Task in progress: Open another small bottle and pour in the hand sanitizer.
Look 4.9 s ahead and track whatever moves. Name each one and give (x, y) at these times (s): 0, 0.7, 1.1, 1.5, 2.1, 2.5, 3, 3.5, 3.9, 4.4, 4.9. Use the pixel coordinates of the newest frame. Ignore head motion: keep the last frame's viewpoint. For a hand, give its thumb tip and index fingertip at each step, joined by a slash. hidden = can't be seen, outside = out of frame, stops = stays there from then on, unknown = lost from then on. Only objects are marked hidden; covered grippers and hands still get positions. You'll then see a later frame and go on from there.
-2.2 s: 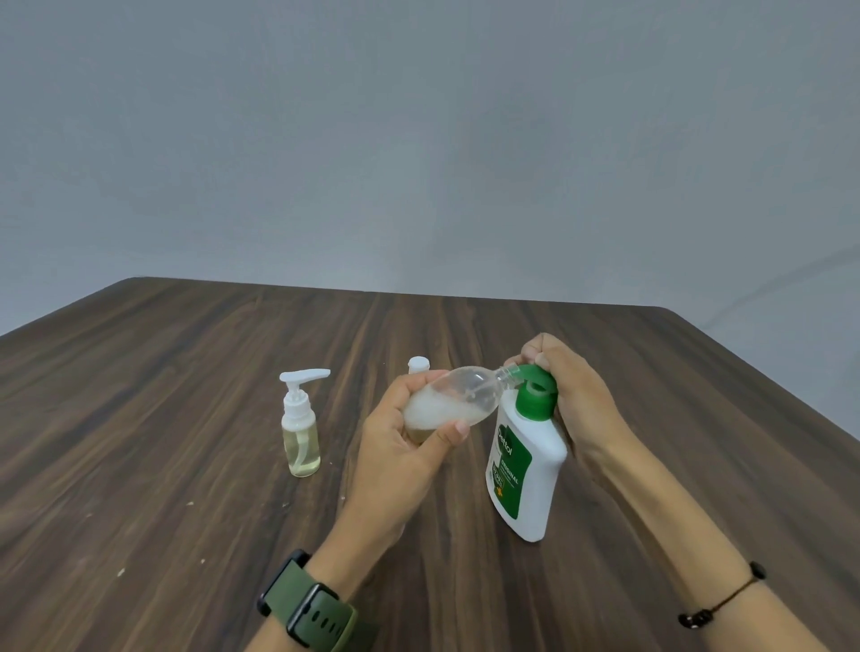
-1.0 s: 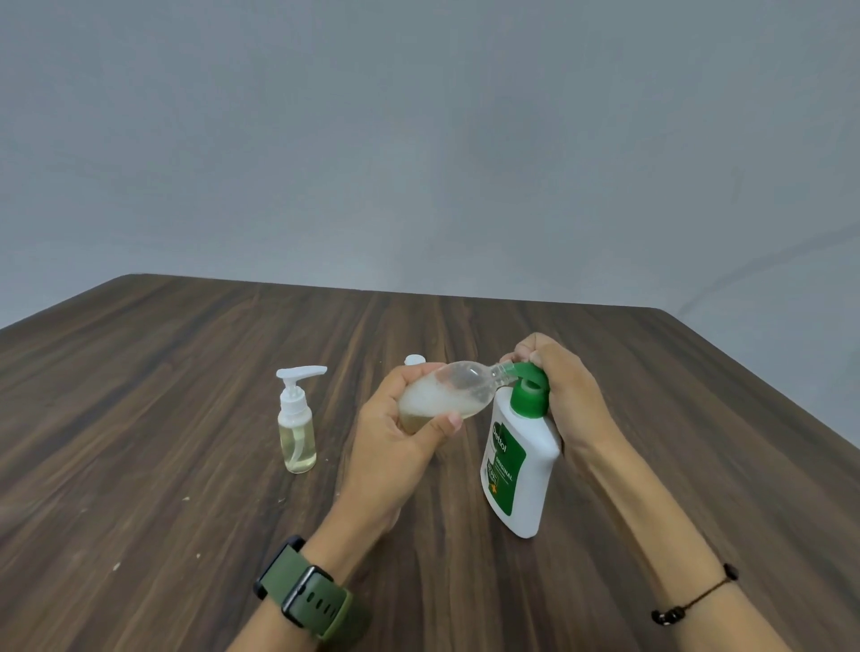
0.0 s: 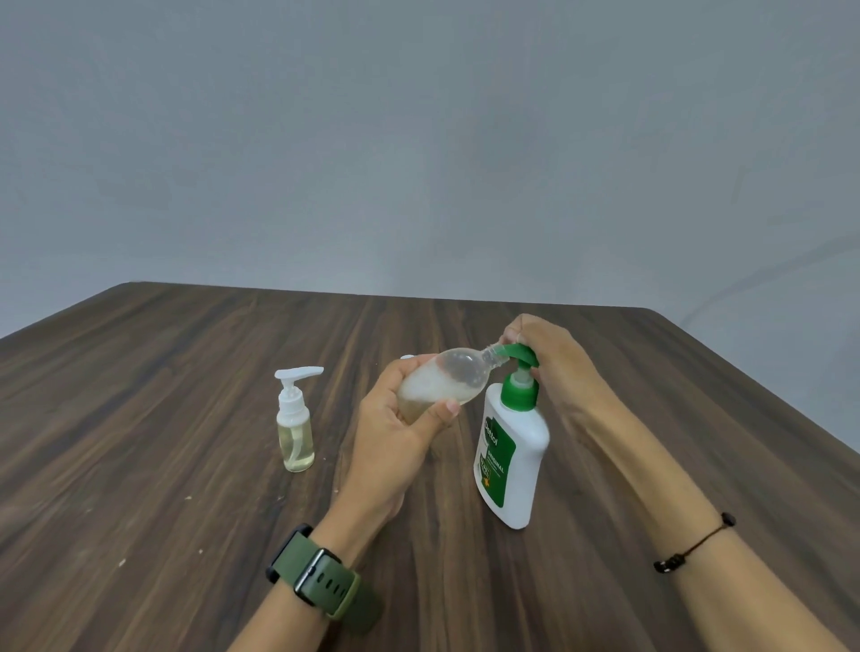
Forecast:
right hand: (515, 334)/(507, 347) (508, 337)/(505, 358) (510, 336)/(505, 356) (508, 328)/(505, 351) (511, 347)/(512, 371) (511, 346)/(509, 366) (511, 344)/(510, 363) (513, 333)/(510, 353) (511, 332)/(510, 357) (516, 330)/(510, 351) (511, 340)/(510, 362)

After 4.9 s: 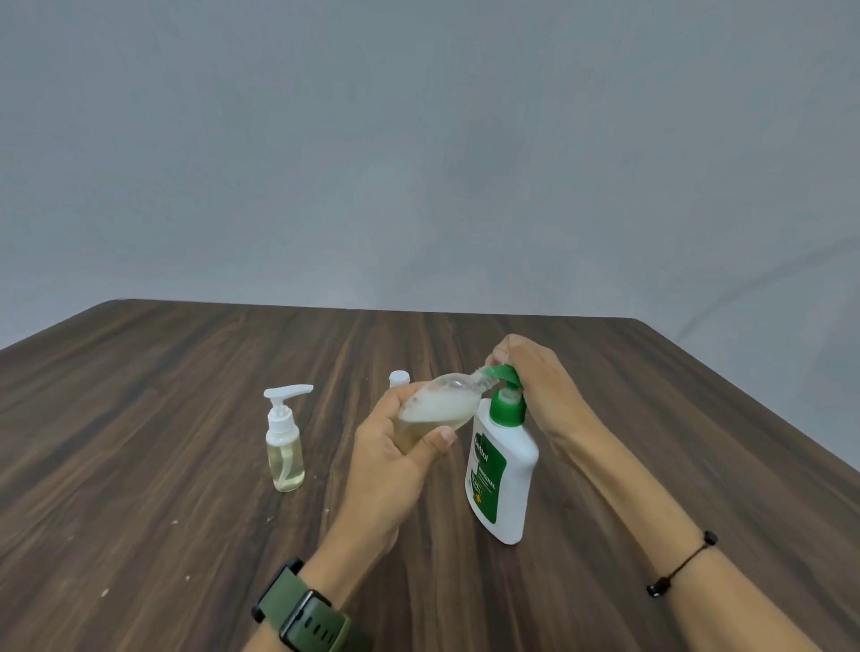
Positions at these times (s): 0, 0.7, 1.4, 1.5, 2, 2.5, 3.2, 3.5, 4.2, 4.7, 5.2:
small rounded clear bottle: (438, 409) (438, 405) (438, 415) (441, 410) (441, 410) (440, 417) (443, 411) (441, 414) (440, 416) (444, 412) (453, 424)
left hand: (450, 429)/(444, 389) (453, 425)/(447, 386) (452, 435)/(443, 394) (455, 431)/(447, 391) (453, 432)/(445, 393) (453, 437)/(445, 398) (456, 434)/(447, 391) (456, 436)/(445, 394) (458, 438)/(445, 397) (460, 434)/(449, 395) (469, 433)/(459, 405)

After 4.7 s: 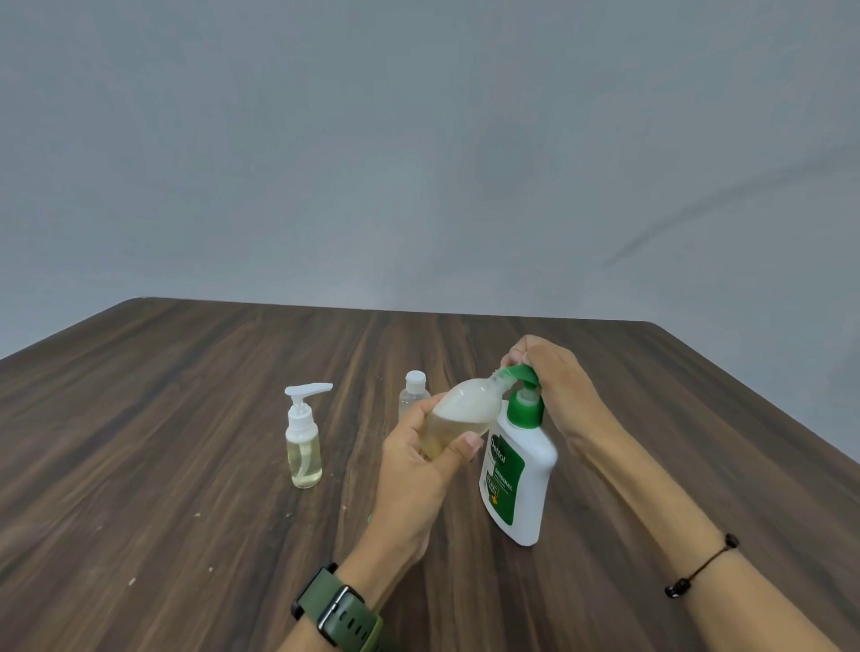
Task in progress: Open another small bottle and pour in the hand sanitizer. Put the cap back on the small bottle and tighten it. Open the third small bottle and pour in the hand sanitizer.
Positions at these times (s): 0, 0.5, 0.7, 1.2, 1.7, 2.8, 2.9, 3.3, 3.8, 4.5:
small rounded clear bottle: (462, 413) (471, 424) (440, 423) (298, 450) (322, 465) (318, 467) (319, 467) (316, 467) (327, 478) (328, 490)
green screw cap: hidden (369, 518) (370, 523) (373, 534) (327, 389) (311, 415) (316, 415) (311, 419) (326, 427) (327, 449)
left hand: (478, 434)/(467, 396) (487, 434)/(477, 406) (452, 433)/(447, 406) (317, 453)/(308, 429) (340, 468)/(337, 440) (334, 464)/(334, 436) (332, 465)/(333, 438) (330, 462)/(329, 433) (350, 478)/(354, 456) (324, 501)/(320, 440)
right hand: (518, 356)/(513, 376) (517, 351)/(513, 370) (525, 310)/(521, 323) (367, 512)/(355, 485) (350, 393)/(311, 367) (305, 412)/(300, 398) (322, 419)/(312, 409) (316, 422)/(302, 407) (309, 422)/(335, 422) (389, 374)/(407, 360)

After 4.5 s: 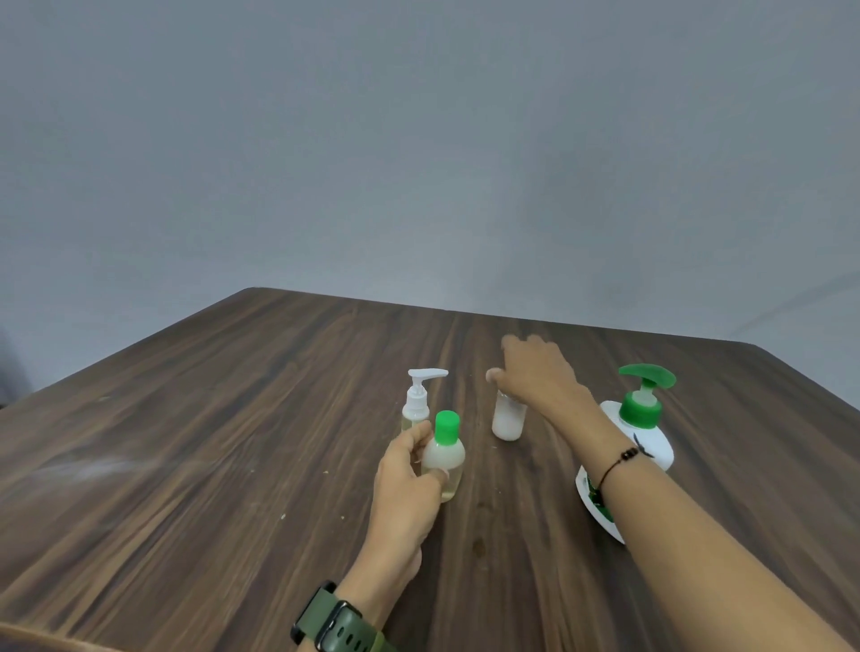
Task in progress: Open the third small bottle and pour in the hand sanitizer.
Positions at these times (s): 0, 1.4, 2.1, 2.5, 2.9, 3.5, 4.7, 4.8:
small cylindrical clear bottle: (509, 415) (501, 454) (471, 468) (487, 452) (549, 412) (578, 397) (568, 402) (565, 407)
white screw cap: hidden (535, 408) (520, 433) (510, 507) (532, 505) stops
left hand: (440, 473)/(438, 419) (551, 471)/(529, 433) (510, 475)/(509, 449) (532, 455)/(519, 430) (584, 435)/(569, 398) (620, 417)/(598, 357) (585, 423)/(565, 377) (582, 429)/(562, 383)
right hand: (495, 368)/(510, 356) (538, 414)/(518, 421) (520, 431)/(494, 429) (504, 500)/(496, 496) (736, 335)/(711, 357) (649, 362)/(620, 367) (638, 378)/(625, 387) (636, 384)/(620, 396)

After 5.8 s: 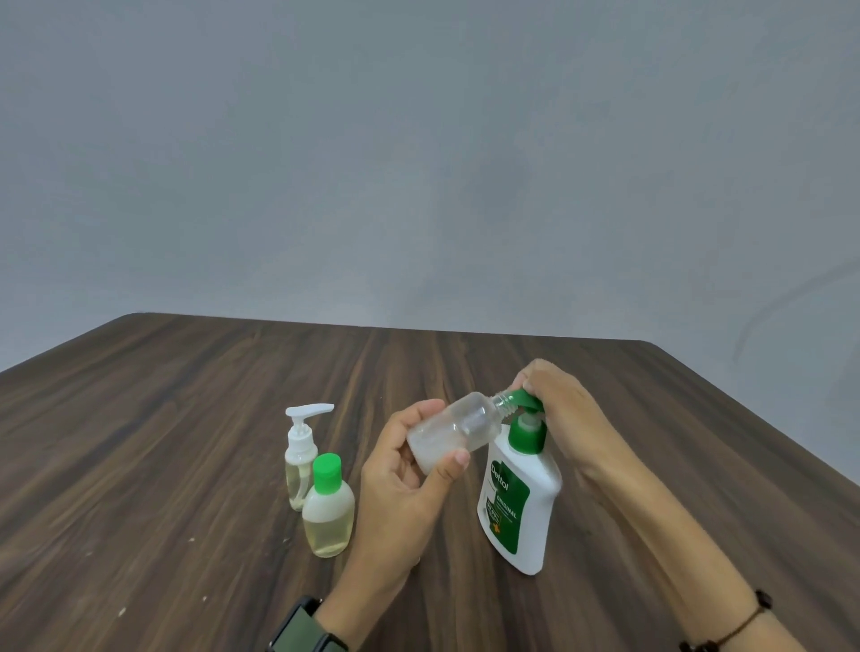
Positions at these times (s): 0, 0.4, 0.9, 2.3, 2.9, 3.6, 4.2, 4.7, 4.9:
right hand: (518, 377)/(514, 395) (518, 379)/(515, 399) (522, 379)/(516, 394) (521, 388)/(513, 405) (523, 394)/(516, 413) (518, 383)/(519, 405) (521, 385)/(519, 405) (522, 376)/(520, 395) (520, 392)/(517, 413)

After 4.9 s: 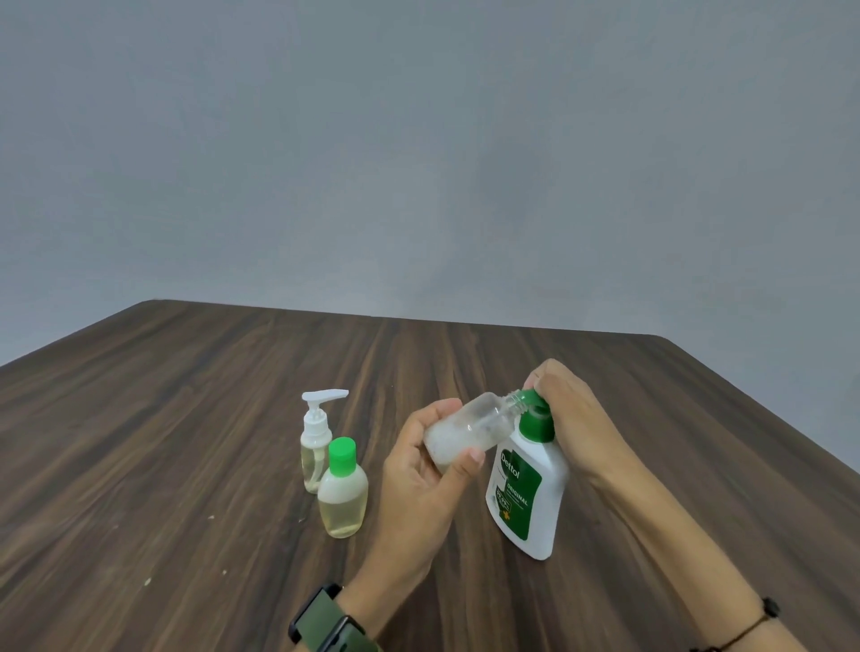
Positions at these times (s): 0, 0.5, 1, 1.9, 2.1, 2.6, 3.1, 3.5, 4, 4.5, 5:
right hand: (534, 382)/(531, 402) (535, 375)/(534, 396) (535, 369)/(533, 387) (532, 368)/(530, 383) (536, 380)/(534, 401) (534, 375)/(535, 395) (532, 367)/(531, 387) (530, 374)/(533, 395) (531, 365)/(531, 386) stops

